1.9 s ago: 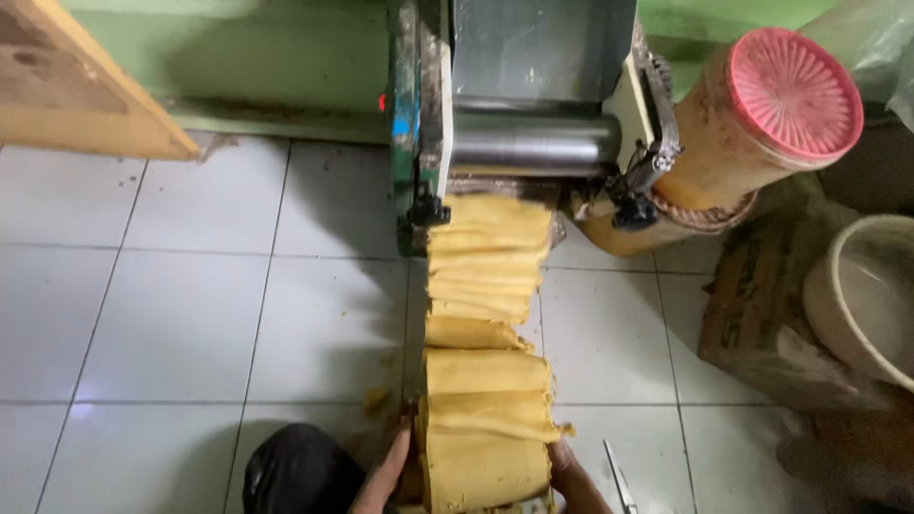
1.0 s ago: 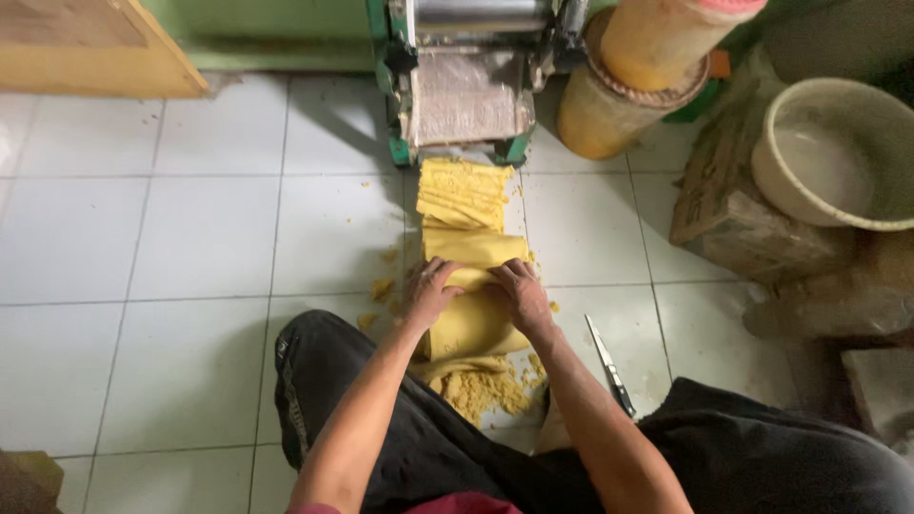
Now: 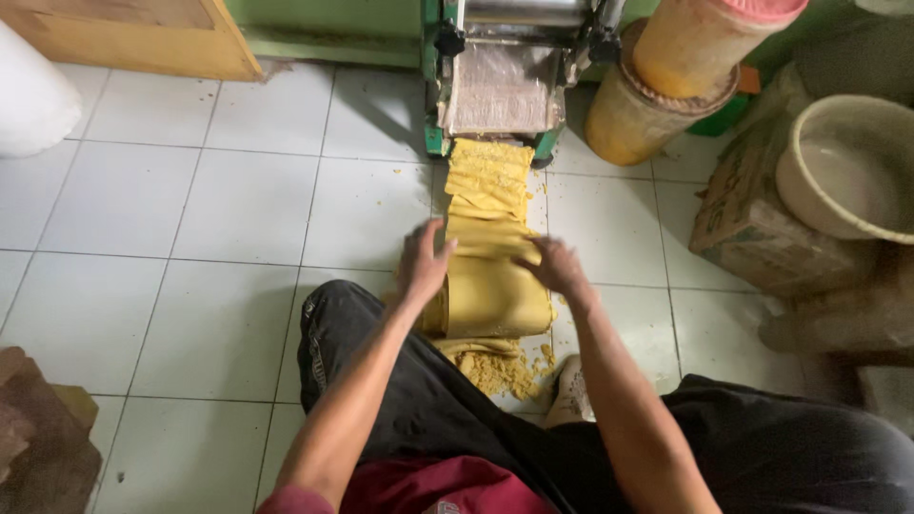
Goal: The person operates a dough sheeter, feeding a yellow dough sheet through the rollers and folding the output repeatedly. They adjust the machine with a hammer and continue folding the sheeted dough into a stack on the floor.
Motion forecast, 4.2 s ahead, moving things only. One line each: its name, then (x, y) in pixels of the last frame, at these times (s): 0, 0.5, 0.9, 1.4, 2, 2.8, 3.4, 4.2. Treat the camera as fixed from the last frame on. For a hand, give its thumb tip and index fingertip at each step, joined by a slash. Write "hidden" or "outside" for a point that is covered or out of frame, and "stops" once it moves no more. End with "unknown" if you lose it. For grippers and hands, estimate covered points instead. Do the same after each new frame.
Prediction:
yellow dough sheet: (491, 250) (485, 247) (485, 251) (496, 250) (501, 286) (515, 294) stops
pile of yellow dough scraps: (500, 371) (500, 371) (500, 371) (500, 371) (500, 371) (500, 371) (473, 378) (499, 385)
left hand: (459, 242)/(450, 223) (472, 332)/(457, 284) (471, 322)/(461, 280) (478, 312)/(469, 276) (314, 317)/(280, 301) outside/(414, 510) (439, 440)/(434, 446) (569, 435)/(580, 402)
right hand: (512, 262)/(523, 236) (498, 272)/(506, 248) (502, 270)/(510, 246) (512, 265)/(515, 244) (509, 287)/(515, 264) outside (510, 404)/(512, 401) (586, 378)/(596, 365)

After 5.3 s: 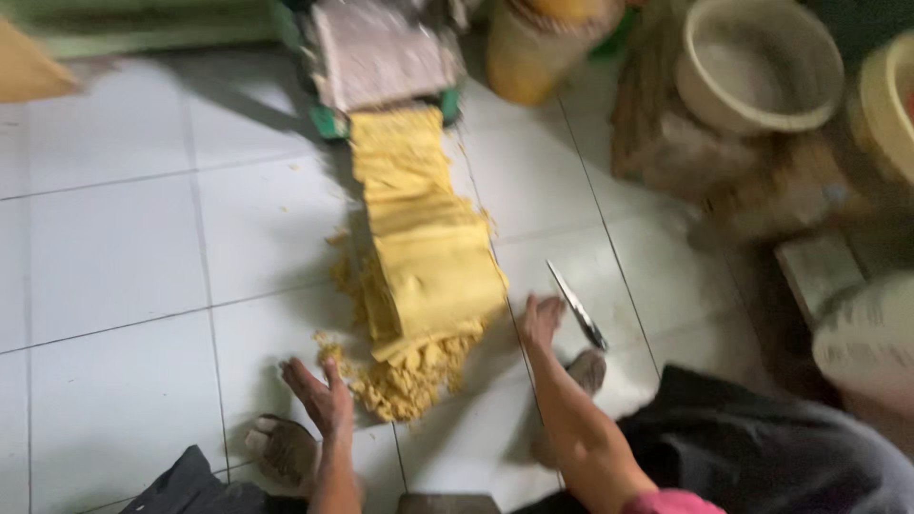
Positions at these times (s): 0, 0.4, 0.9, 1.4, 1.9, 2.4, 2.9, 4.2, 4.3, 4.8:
yellow dough sheet: (426, 243) (426, 243) (426, 243) (426, 243) (426, 295) (419, 261) (413, 255) (434, 234) (436, 230) (433, 221)
left hand: (327, 359)/(290, 358) (334, 345)/(303, 333) (277, 258)/(237, 241) (272, 241)/(257, 222) (328, 264)/(320, 249) (354, 197)/(337, 182) (414, 280)/(414, 254) (368, 146)/(370, 145) (368, 153)/(368, 152) (372, 155)/(367, 151)
right hand: (527, 290)/(549, 288) (505, 247)/(515, 232) (470, 179)/(470, 156) (444, 221)/(435, 215) (391, 224)/(378, 206) (395, 198)/(386, 192) (459, 297)/(441, 284) (438, 304)/(431, 297) stops

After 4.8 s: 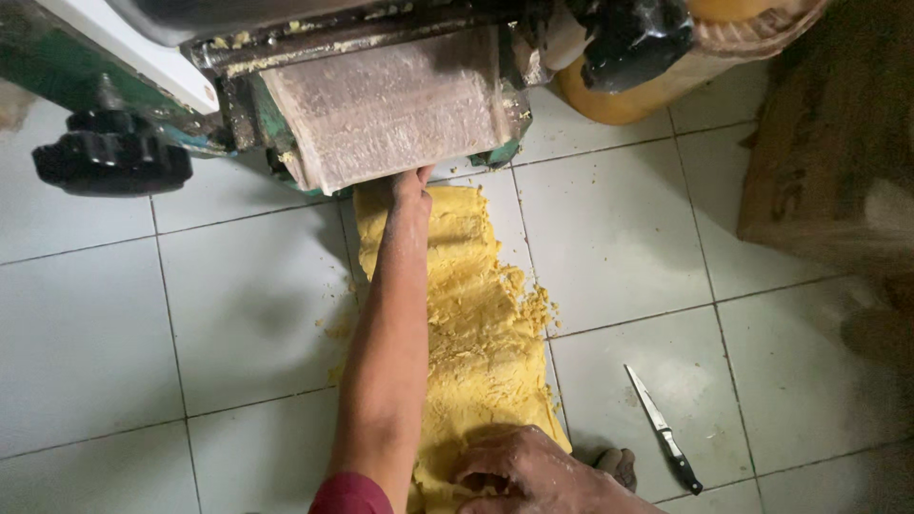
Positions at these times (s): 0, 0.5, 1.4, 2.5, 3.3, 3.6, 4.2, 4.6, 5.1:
yellow dough sheet: (474, 357) (469, 364) (454, 431) (454, 431) (454, 431) (450, 405) (452, 372) (457, 366) (434, 383)
black adjustment knob: (111, 160) (111, 160) (128, 123) (95, 132) (128, 68) (156, 74) stops
left hand: (411, 145)/(405, 137) (417, 150)/(407, 148) (125, 83)/(55, 78) (191, 70)/(75, 60) (238, 51)/(119, 3) (390, 280)/(390, 276) (432, 382)/(390, 307) (431, 381)/(430, 364) (298, 63)/outside
right hand: (466, 512)/(460, 478) (469, 489)/(456, 465) outside/(450, 471) outside/(441, 486) outside/(446, 488) (493, 440)/(475, 376) (499, 365)/(493, 320) (498, 397)/(495, 378) (463, 15)/outside

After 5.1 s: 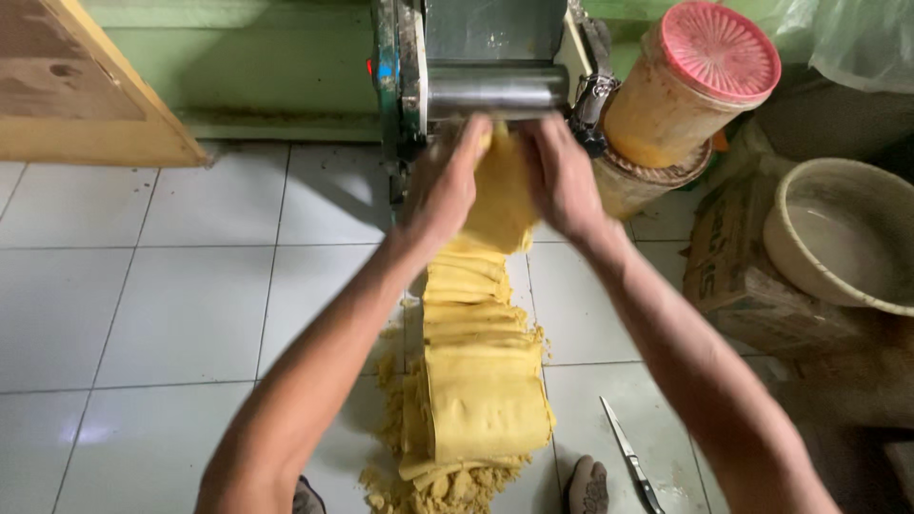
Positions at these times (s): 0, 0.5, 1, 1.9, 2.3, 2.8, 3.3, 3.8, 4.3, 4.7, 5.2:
yellow dough sheet: (478, 314) (480, 265) (476, 270) (476, 364) (476, 364) (476, 364) (476, 364) (476, 364) (476, 364) (476, 364) (468, 358)
left hand: (461, 160)/(480, 136) (463, 57)/(449, 65) (480, 46)/(462, 67) (441, 12)/outside outside/(423, 10) (383, 141)/(417, 165) (425, 129)/(406, 134) (404, 118)/(423, 149) (432, 134)/(403, 134) (419, 192)/(381, 174) (442, 292)/(435, 270)
right hand: (528, 149)/(527, 136) (519, 36)/(531, 51) (514, 45)/(523, 51) (570, 27)/outside (539, 342)/(544, 327) (491, 378)/(507, 350) (491, 376)/(506, 346) (492, 379)/(507, 349) (495, 377)/(508, 347) (518, 332)/(521, 332) (450, 283)/(463, 250)

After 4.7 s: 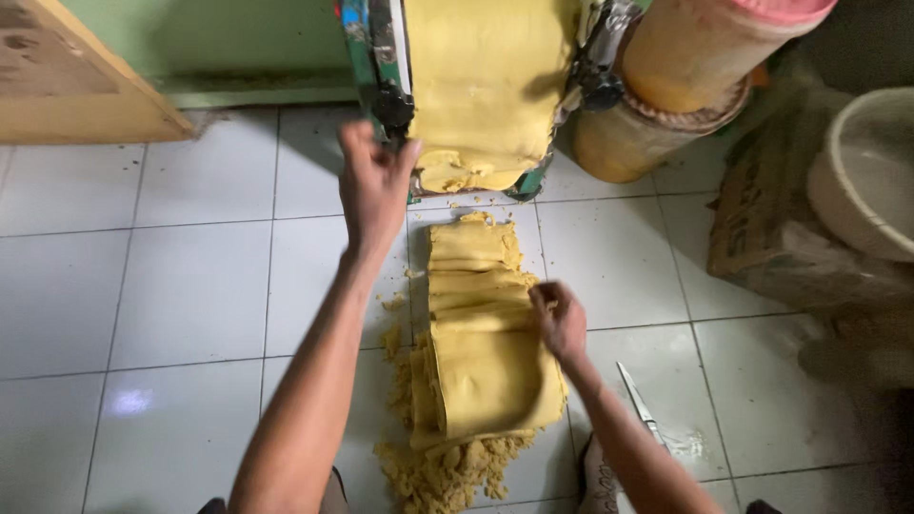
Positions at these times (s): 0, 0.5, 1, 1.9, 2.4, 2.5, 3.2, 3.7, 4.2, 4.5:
yellow dough sheet: (486, 336) (482, 322) (492, 314) (497, 361) (487, 353) (488, 352) (476, 214) (481, 206) (479, 203) (477, 213)
left hand: (415, 152)/(372, 134) (453, 254)/(444, 232) (490, 294)/(480, 269) (495, 361)/(487, 329) (469, 338)/(456, 327) (466, 337)/(453, 327) outside outside outside outside
right hand: (531, 293)/(535, 293) (460, 244)/(472, 209) (517, 285)/(516, 257) (526, 358)/(521, 345) (519, 322)/(511, 310) (509, 334)/(514, 297) outside outside outside outside

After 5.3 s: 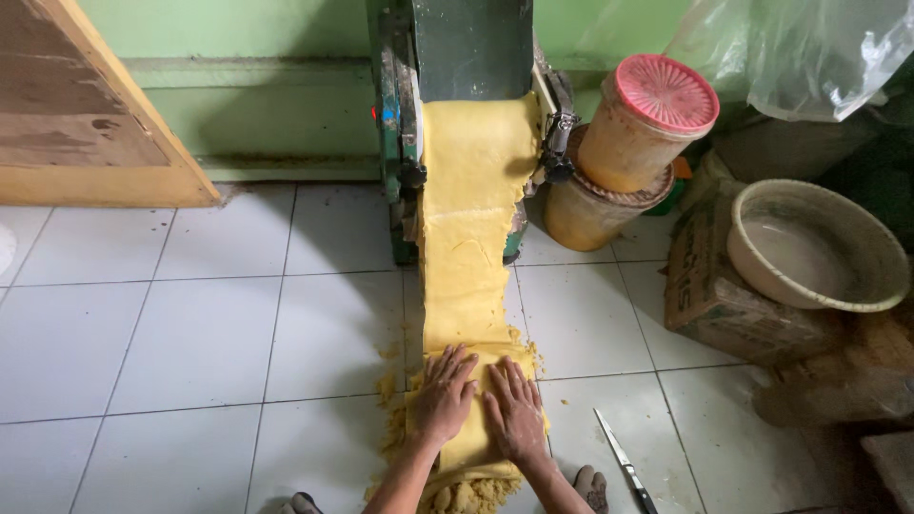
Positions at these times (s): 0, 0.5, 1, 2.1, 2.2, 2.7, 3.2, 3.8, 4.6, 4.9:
yellow dough sheet: (471, 307) (472, 309) (465, 307) (469, 314) (469, 314) (469, 314) (478, 308) (480, 290) (465, 306) (486, 311)
left hand: (475, 380)/(473, 356) (474, 383)/(472, 357) (474, 385)/(463, 354) (428, 384)/(418, 358) (390, 388)/(369, 368) (393, 361)/(377, 334) (438, 348)/(448, 352) (438, 373)/(448, 371) (436, 407)/(436, 392) (479, 429)/(470, 392)
right hand: (488, 396)/(497, 366) (488, 395)/(496, 366) (488, 397)/(495, 367) (570, 389)/(586, 375) (566, 390)/(588, 376) (531, 341)/(525, 329) (536, 315)/(521, 316) (519, 366)/(502, 366) (476, 376)/(475, 384) (514, 405)/(506, 390)

